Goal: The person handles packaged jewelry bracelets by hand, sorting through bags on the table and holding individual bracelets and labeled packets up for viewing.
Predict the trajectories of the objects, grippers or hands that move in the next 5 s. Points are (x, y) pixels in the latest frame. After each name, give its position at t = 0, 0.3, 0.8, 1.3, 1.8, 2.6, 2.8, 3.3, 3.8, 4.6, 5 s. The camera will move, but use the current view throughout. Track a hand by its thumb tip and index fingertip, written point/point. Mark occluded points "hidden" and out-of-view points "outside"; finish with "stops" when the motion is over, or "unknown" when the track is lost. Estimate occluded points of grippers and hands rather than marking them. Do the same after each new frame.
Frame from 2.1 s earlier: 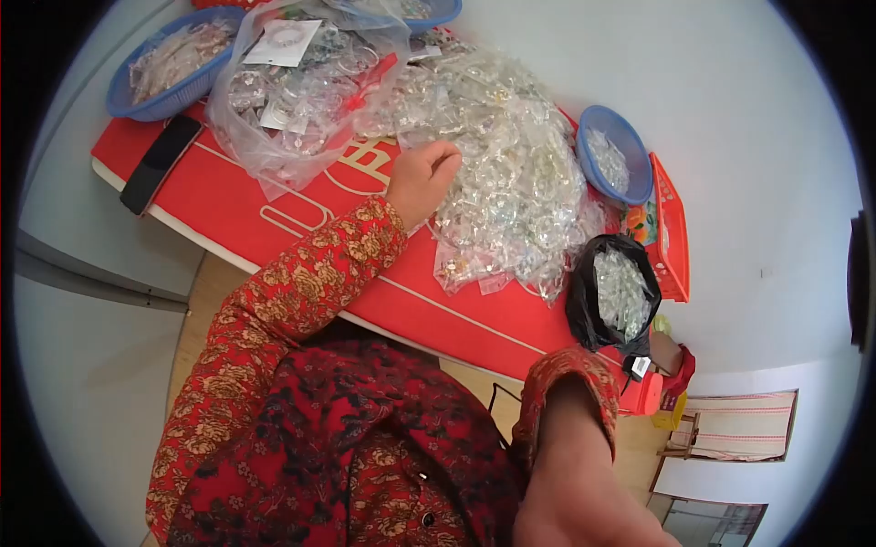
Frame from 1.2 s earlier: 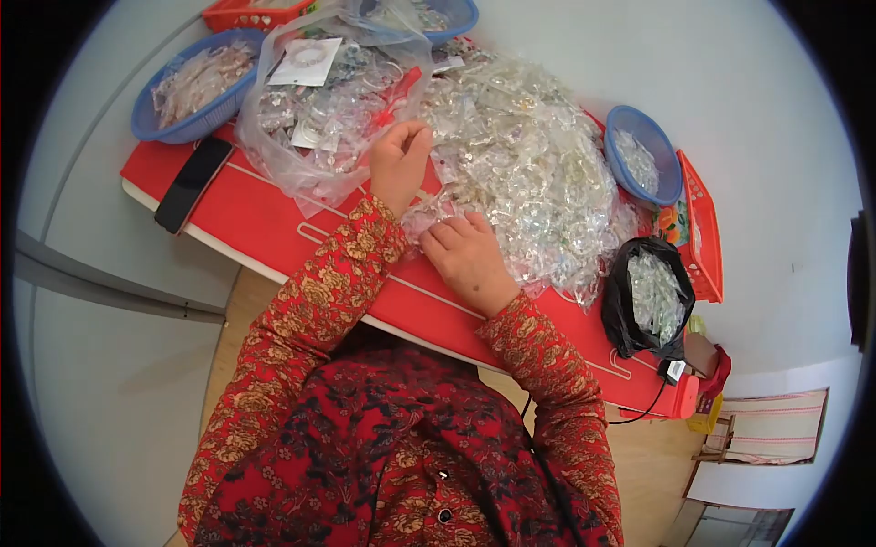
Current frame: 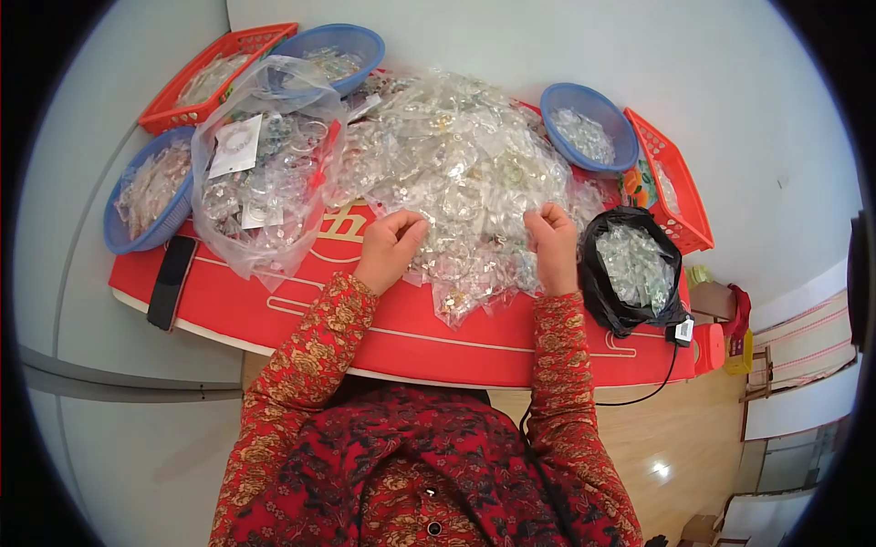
heap of bracelets in clear bags: (456, 185) (456, 185) (456, 185) (456, 185) (454, 178) (442, 181) (440, 179) (440, 181) (446, 179) (434, 188) (435, 183)
left hand: (422, 226)/(423, 228) (427, 231)/(427, 232) (429, 229)/(430, 228) (421, 221)/(417, 225) (416, 210)/(413, 220) (411, 208)/(409, 219) (412, 207)/(409, 218) (417, 207)/(414, 218) (409, 201)/(408, 210) stops
right hand: (527, 216)/(531, 215) (498, 209)/(510, 187) (489, 199)/(492, 199) (472, 187)/(480, 173) (409, 139)/(406, 102) (482, 155)/(484, 125) (471, 149)/(487, 125) (461, 152)/(465, 128) (480, 94)/(484, 67) (418, 117)/(447, 107) (408, 104)/(433, 104)

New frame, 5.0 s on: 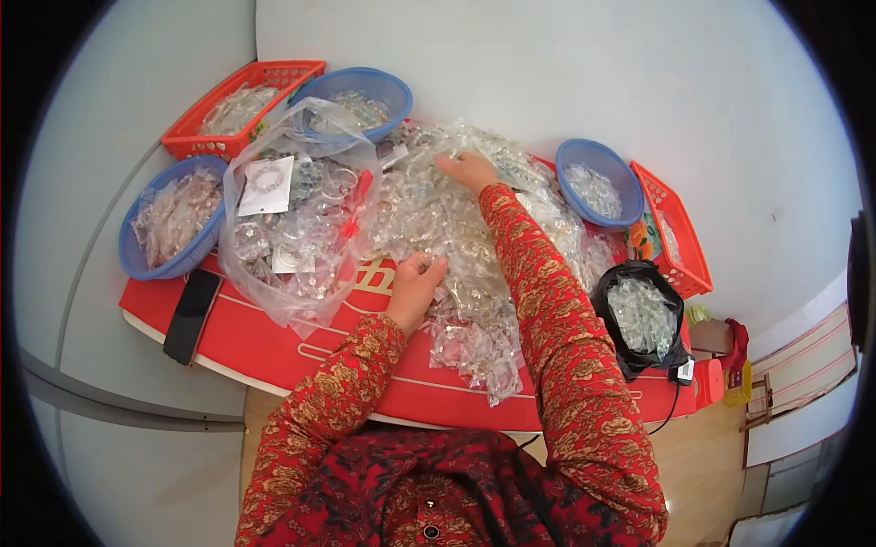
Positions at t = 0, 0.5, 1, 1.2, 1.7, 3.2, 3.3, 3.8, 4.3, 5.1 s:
heap of bracelets in clear bags: (461, 239) (457, 237) (474, 250) (482, 256) (489, 255) (480, 235) stops
small clear bracelet packet: hidden hidden hidden hidden hidden (536, 215) (533, 220) (616, 216) hidden hidden
silver bracelet in clear packet: hidden hidden hidden hidden hidden hidden hidden hidden (491, 337) (493, 305)
left hand: (443, 262)/(444, 267) (444, 262)/(445, 266) (443, 261)/(440, 271) (443, 262)/(439, 274) (438, 264)/(438, 273) (450, 275)/(442, 268) (453, 277)/(447, 272) (452, 280)/(449, 278) (442, 275)/(439, 270) (476, 306)/(474, 290)
right hand: (439, 160)/(459, 160) (437, 176)/(448, 165) (500, 164)/(494, 146) (528, 211)/(511, 200) (489, 392)/(490, 339) (561, 204)/(561, 206) (564, 213)/(563, 214) (635, 237)/(636, 233) (514, 338)/(511, 315) (523, 293)/(514, 296)

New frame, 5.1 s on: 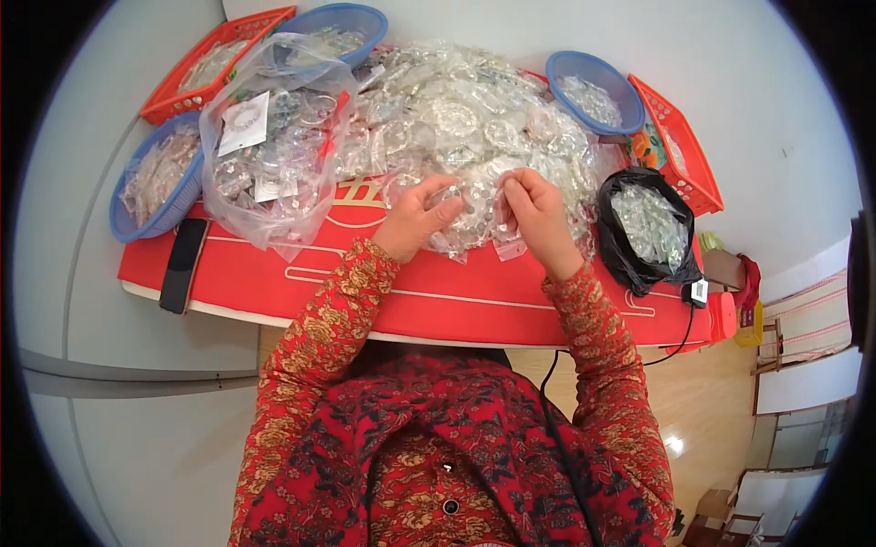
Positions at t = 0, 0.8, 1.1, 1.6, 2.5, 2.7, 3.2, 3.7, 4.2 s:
silver bracelet in clear packet: (479, 198) (470, 193) (472, 193) (472, 192) (474, 199) (450, 146) hidden hidden hidden
left hand: (459, 199)/(458, 186) (457, 197)/(456, 188) (457, 205)/(457, 195) (450, 202)/(448, 191) (456, 205)/(452, 203) (415, 155)/(409, 157) (331, 55)/(329, 56) (440, 147)/(433, 137) (394, 110)/(379, 97)
right hand: (510, 183)/(501, 188) (494, 180)/(496, 175) (500, 177)/(505, 176) (499, 183)/(508, 181) (500, 180)/(500, 182) (521, 173)/(521, 176) (522, 170)/(524, 177) (537, 166)/(537, 175) (533, 165)/(532, 176)

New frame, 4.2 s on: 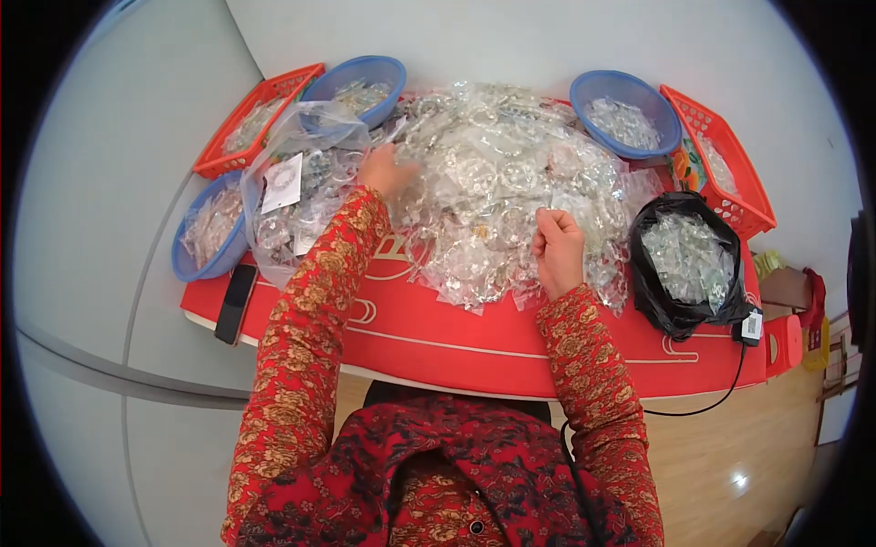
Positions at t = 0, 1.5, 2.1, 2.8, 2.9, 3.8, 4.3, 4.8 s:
shiny bracelet in clear packet: (408, 191) (494, 250) (468, 240) (458, 246) (461, 243) (471, 254) (472, 260) (478, 253)
left hand: (412, 164)/(398, 152) (482, 244)/(484, 228) (456, 230)/(454, 226) (469, 238)/(471, 234) (468, 238)/(472, 232) (482, 256)/(483, 245) (481, 249)/(484, 253) (480, 251)/(480, 236)
right hand: (543, 210)/(544, 221) (505, 237)/(499, 232) (499, 240)/(501, 228) (486, 245)/(488, 243) (489, 245)/(489, 242) (496, 237)/(499, 238) (497, 234)/(490, 235) (511, 228)/(505, 234)

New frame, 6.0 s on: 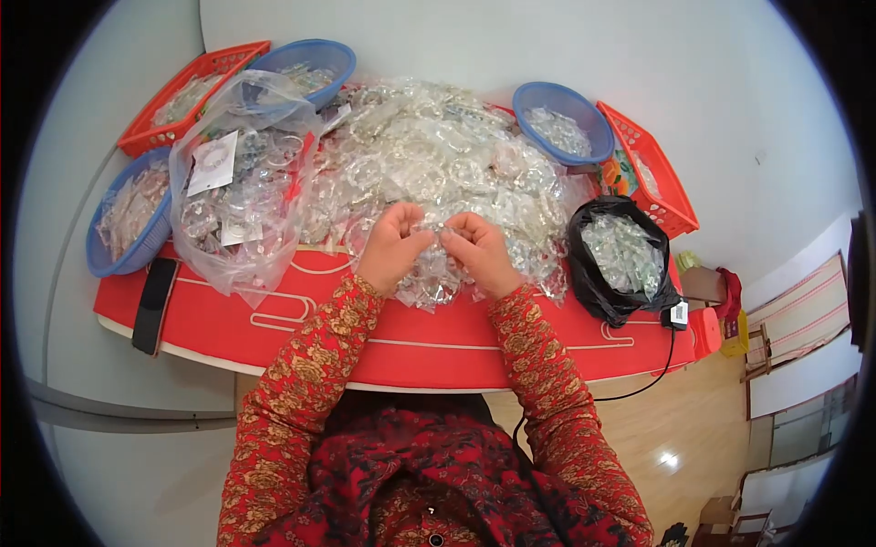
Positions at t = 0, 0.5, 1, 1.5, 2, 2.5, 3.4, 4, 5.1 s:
shiny bracelet in clear packet: (435, 241) (569, 95) (549, 125) hidden hidden hidden hidden hidden hidden
thin bangle in clear packet: (322, 256) (322, 256) (322, 256) (322, 256) (322, 256) (322, 256) (338, 257) (333, 252) (444, 215)
left hand: (430, 230)/(424, 215) (421, 220)/(416, 211) (444, 245)/(430, 233) (446, 251)/(433, 235) (452, 252)/(435, 214) (429, 261)/(423, 238) (343, 245)/(327, 237) (333, 239)/(326, 232) (440, 211)/(436, 201)
right hand: (445, 238)/(445, 231) (558, 114)/(553, 109) (408, 247)/(411, 222) (408, 249)/(411, 217) (414, 237)/(432, 199) (415, 242)/(423, 202) (421, 246)/(424, 206) (422, 246)/(426, 208) (463, 205)/(456, 207)

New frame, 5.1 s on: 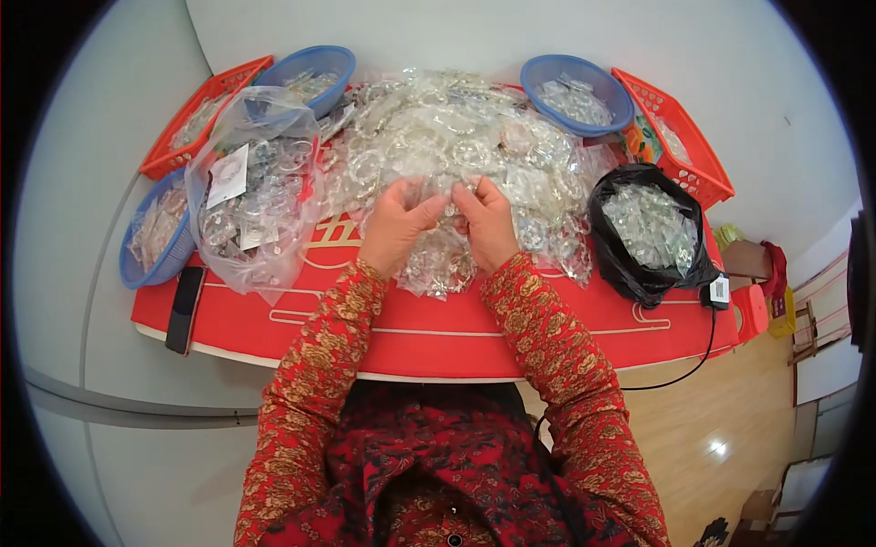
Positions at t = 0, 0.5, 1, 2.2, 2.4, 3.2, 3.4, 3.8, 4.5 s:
heap of bracelets in clear bags: (449, 164) (449, 164) (449, 164) (449, 164) (449, 164) (449, 164) (449, 164) (449, 164) (438, 192)
thin bangle in clear packet: (441, 198) (415, 186) (425, 196) (387, 183) (230, 67) hidden hidden hidden hidden
left hand: (433, 194)/(430, 185) (405, 196)/(407, 193) (425, 216)/(420, 224) (368, 195)/(366, 209) (248, 79)/(247, 91) unknown
right hand: (458, 186)/(453, 188) (450, 191)/(447, 192) (451, 190)/(450, 191) (474, 183)/(468, 184) (471, 186)/(467, 188) (461, 194)/(456, 198) (460, 195)/(455, 199) (450, 201)/(447, 206) (439, 77)/(457, 69)

